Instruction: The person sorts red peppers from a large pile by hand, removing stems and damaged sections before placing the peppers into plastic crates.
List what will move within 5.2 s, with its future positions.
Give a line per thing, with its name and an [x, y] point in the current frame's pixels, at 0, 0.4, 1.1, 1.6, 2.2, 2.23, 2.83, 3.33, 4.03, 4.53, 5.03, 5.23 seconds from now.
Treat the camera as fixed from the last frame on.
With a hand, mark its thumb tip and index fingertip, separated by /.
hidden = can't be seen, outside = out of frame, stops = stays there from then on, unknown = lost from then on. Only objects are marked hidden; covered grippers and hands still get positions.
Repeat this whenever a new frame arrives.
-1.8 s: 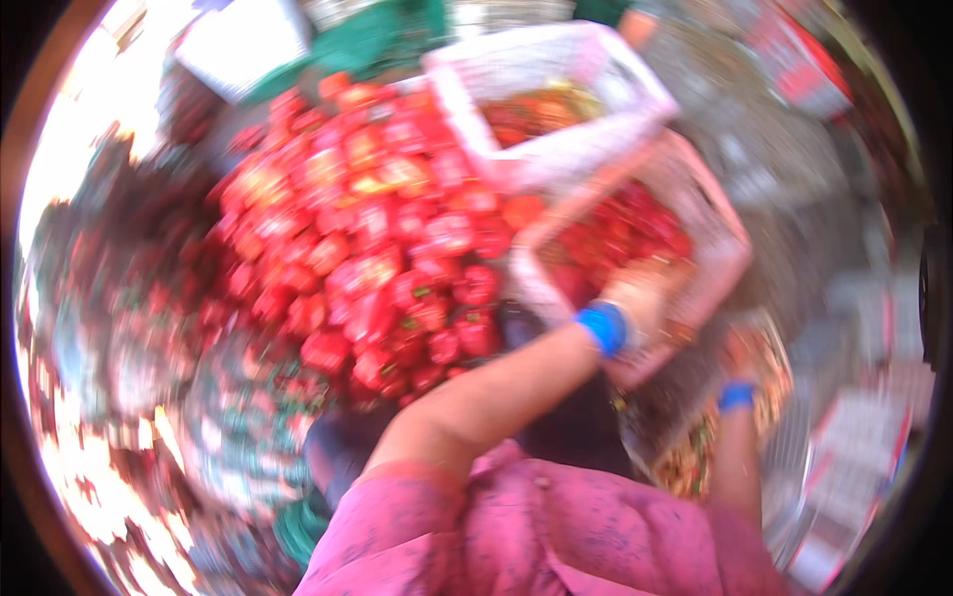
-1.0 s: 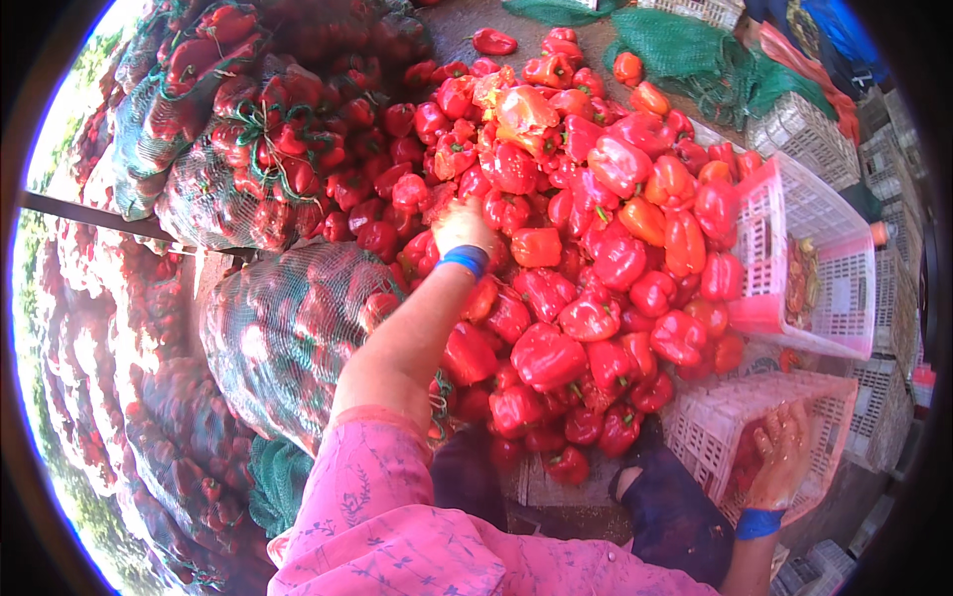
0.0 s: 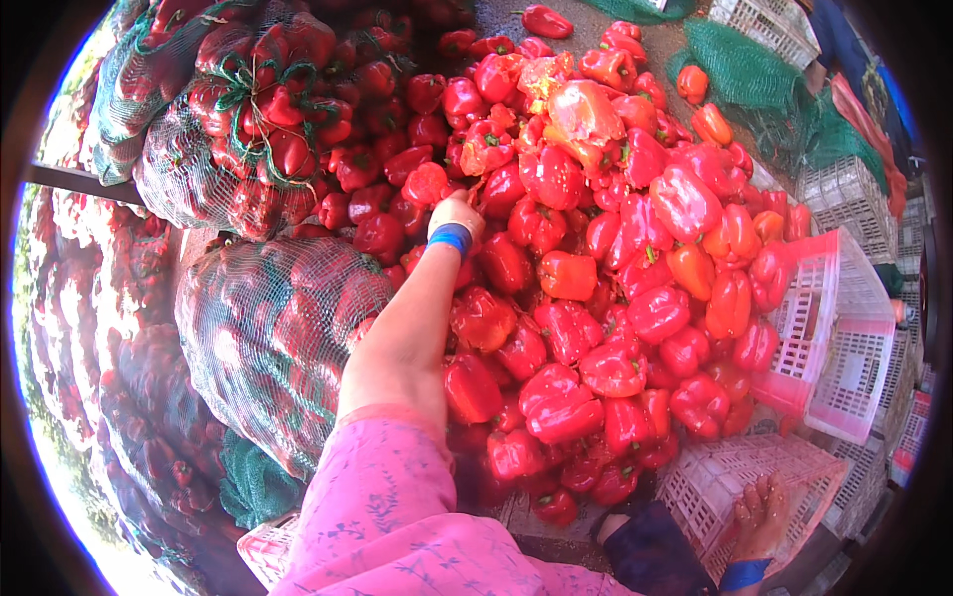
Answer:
crushed red pepper: [468, 198] [671, 380] [699, 396] [700, 408] [763, 465] [771, 475] [713, 537] [713, 537] hidden hidden hidden hidden
small red pepper scrap: hidden hidden hidden hidden [454, 203] [449, 204] [518, 254] hidden hidden hidden hidden hidden
large red bell pepper: [561, 405] [561, 405] [561, 405] [561, 405] [561, 405] [561, 405] [561, 405] [561, 405] [561, 405] [542, 377] [694, 529] outside
left hand: [475, 225]/[481, 211] [661, 390]/[679, 320] [490, 224]/[475, 204] [482, 221]/[479, 206] [458, 220]/[459, 211] [452, 222]/[453, 212] [538, 303]/[540, 289] [777, 453]/[779, 431] [560, 408]/[576, 354] [529, 346]/[526, 325] [686, 524]/[710, 395] outside/[753, 486]
right hand: [781, 489]/[775, 475] [697, 400]/[679, 371] [712, 408]/[694, 390] [715, 419]/[701, 401] [762, 482]/[764, 464] [768, 492]/[771, 475] [750, 564]/[758, 562] [752, 577]/[759, 568] [603, 425]/[607, 390] [648, 366]/[668, 333] [725, 522]/[716, 450] outside/[824, 528]

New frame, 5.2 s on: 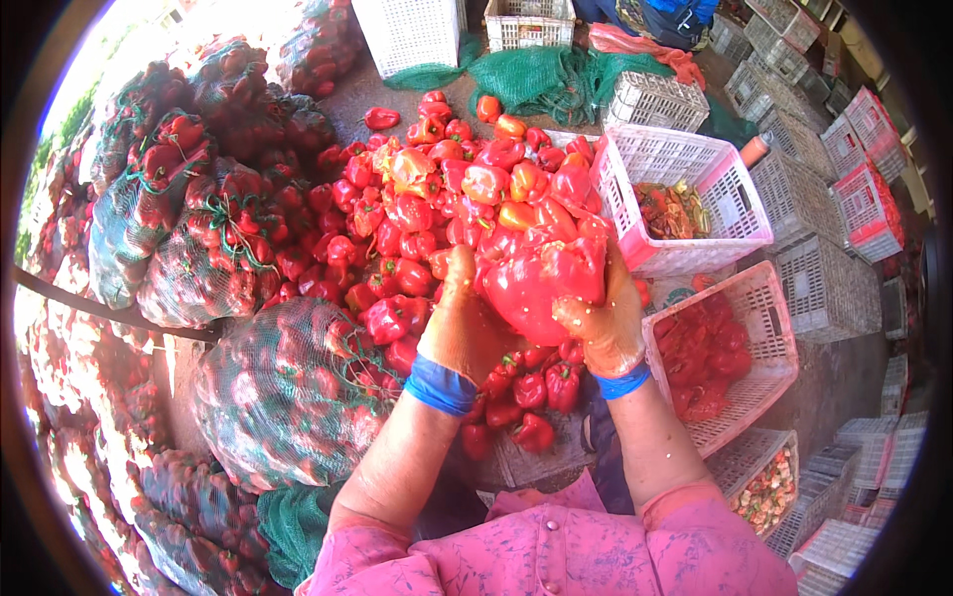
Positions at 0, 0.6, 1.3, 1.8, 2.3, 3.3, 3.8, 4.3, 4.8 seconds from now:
large red bell pepper: [542, 286] [540, 274] [573, 264] [584, 265] [567, 269] [511, 294] [670, 359] [701, 401] [701, 401]
pepper core with stem: hidden hidden hidden hidden hidden hidden [597, 246] [681, 344] [757, 438]
left hand: [472, 256]/[516, 243] [532, 279]/[520, 247] [543, 285]/[511, 249] [558, 295]/[570, 259] [580, 315]/[585, 299] [546, 289]/[549, 279] [606, 243]/[593, 238] [663, 342]/[678, 324] [642, 296]/[638, 287]
right hand: [563, 302]/[579, 223] [559, 299]/[592, 223] [588, 267]/[597, 227] [593, 268]/[584, 272] [597, 260]/[584, 261] [568, 275]/[570, 250] [719, 317]/[716, 291] [709, 331]/[690, 324] [760, 434]/[768, 421]

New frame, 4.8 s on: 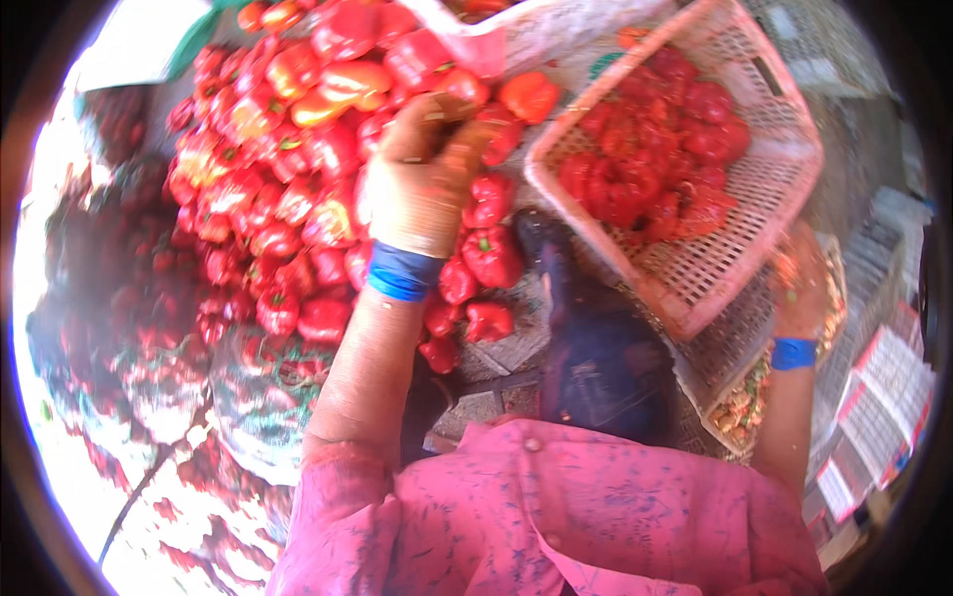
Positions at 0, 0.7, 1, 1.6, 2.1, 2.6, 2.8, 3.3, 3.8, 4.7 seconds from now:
red bell pepper with long stem: hidden [404, 245] [391, 253] [307, 340] [288, 301] [250, 322] [259, 297] [264, 188] [260, 232] [247, 198]
left hand: [478, 142]/[468, 127] [435, 269]/[393, 234] [403, 248]/[372, 244] [292, 356]/[301, 271] [321, 334]/[291, 263] [246, 354]/[268, 283] [244, 315]/[259, 307] [234, 275]/[203, 258] [264, 272]/[223, 249] [232, 271]/[219, 259]
right hand: [790, 267]/[798, 242] [755, 217]/[767, 186] [718, 162]/[710, 122] [277, 369]/[288, 303] [257, 320]/[252, 228] [241, 391]/[205, 239] [245, 340]/[243, 207] [337, 216]/[322, 185] [275, 233]/[261, 198] [276, 127]/[267, 169]

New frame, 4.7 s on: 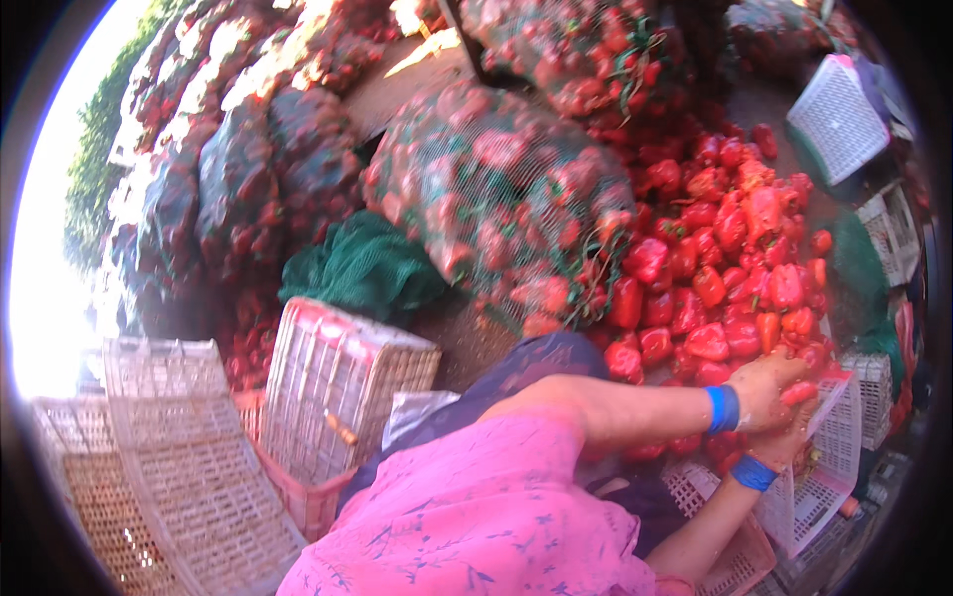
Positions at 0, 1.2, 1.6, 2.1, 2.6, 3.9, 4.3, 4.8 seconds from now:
red bell pepper with long stem: [800, 387] [774, 393] [777, 400] [755, 396] [768, 357] [726, 417] [740, 397] [744, 397]
left hand: [795, 401]/[797, 380] [750, 400]/[769, 370] [752, 419]/[779, 385] [743, 423]/[767, 377] [759, 375]/[776, 333] [734, 423]/[758, 401] [750, 385]/[753, 403] [753, 374]/[754, 398]
right hand: [810, 402]/[792, 372] [764, 388]/[780, 376] [785, 401]/[796, 382] [777, 390]/[776, 372] [783, 373]/[794, 353] [740, 433]/[755, 397] [760, 415]/[782, 384] [758, 396]/[785, 383]

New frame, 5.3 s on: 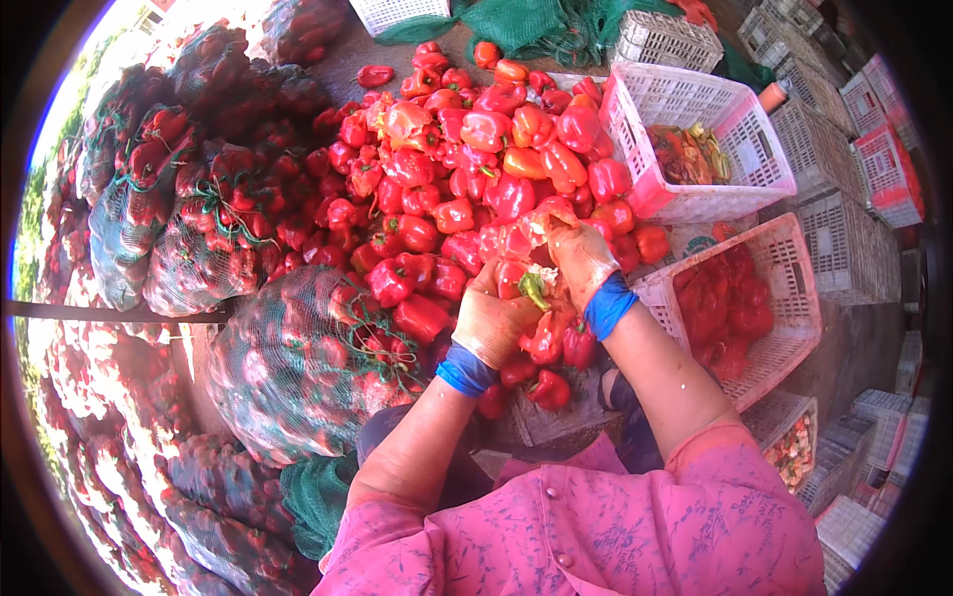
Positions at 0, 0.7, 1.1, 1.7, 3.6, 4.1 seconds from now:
red bell pepper with long stem: [533, 265] [542, 275] [693, 290] [741, 358] hidden hidden
pepper core with stem: [538, 285] [533, 253] [577, 269] [764, 319] hidden hidden
orange-red bell pepper: hidden hidden hidden [497, 327] [497, 332] [499, 297]
left hand: [545, 295]/[531, 259] [545, 270]/[545, 261] [567, 255]/[588, 270] [717, 288]/[725, 313] [478, 302]/[477, 302] [464, 287]/[493, 278]
right hand: [541, 230]/[533, 226] [549, 231]/[550, 223] [709, 260]/[707, 224] [766, 330]/[774, 299] [500, 347]/[505, 322] [481, 298]/[493, 273]

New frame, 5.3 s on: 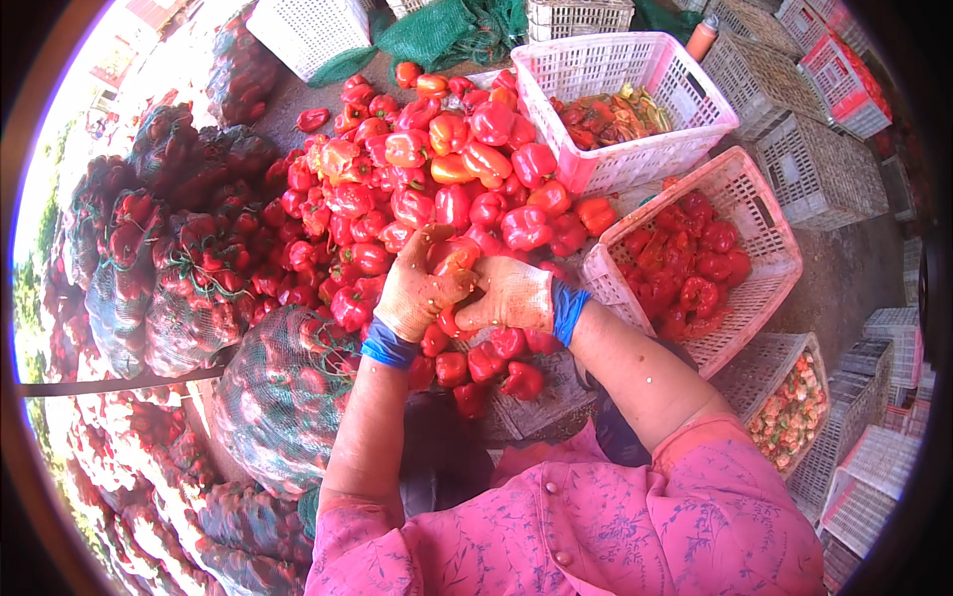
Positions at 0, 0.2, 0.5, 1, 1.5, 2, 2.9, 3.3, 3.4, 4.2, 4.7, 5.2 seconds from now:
orange-red bell pepper: [454, 265] [461, 256] [485, 246] [718, 284] [699, 306] stops
round deep red bell pepper: [353, 307] [353, 307] [353, 307] [353, 307] [353, 307] [352, 305] [391, 235] [401, 235] [411, 236] [443, 237] [429, 208] [392, 199]
left hand: [476, 280]/[457, 233] [471, 273]/[464, 229] [476, 220]/[482, 193] [671, 247]/[673, 244] [362, 289]/[335, 266] [369, 310]/[352, 289] [419, 282]/[394, 203] [451, 266]/[390, 201] [459, 255]/[407, 205] [457, 241]/[427, 211] [451, 242]/[441, 201] [360, 221]/[382, 212]
right hand: [462, 324]/[448, 298] [455, 311]/[442, 286] [493, 224]/[493, 212] [810, 269]/[813, 259] [781, 267]/[785, 256] [451, 249]/[447, 239] [416, 241]/[423, 200] [427, 244]/[419, 200] [428, 234]/[426, 203] [423, 222]/[417, 203] [442, 180]/[453, 168] [393, 214]/[418, 207]

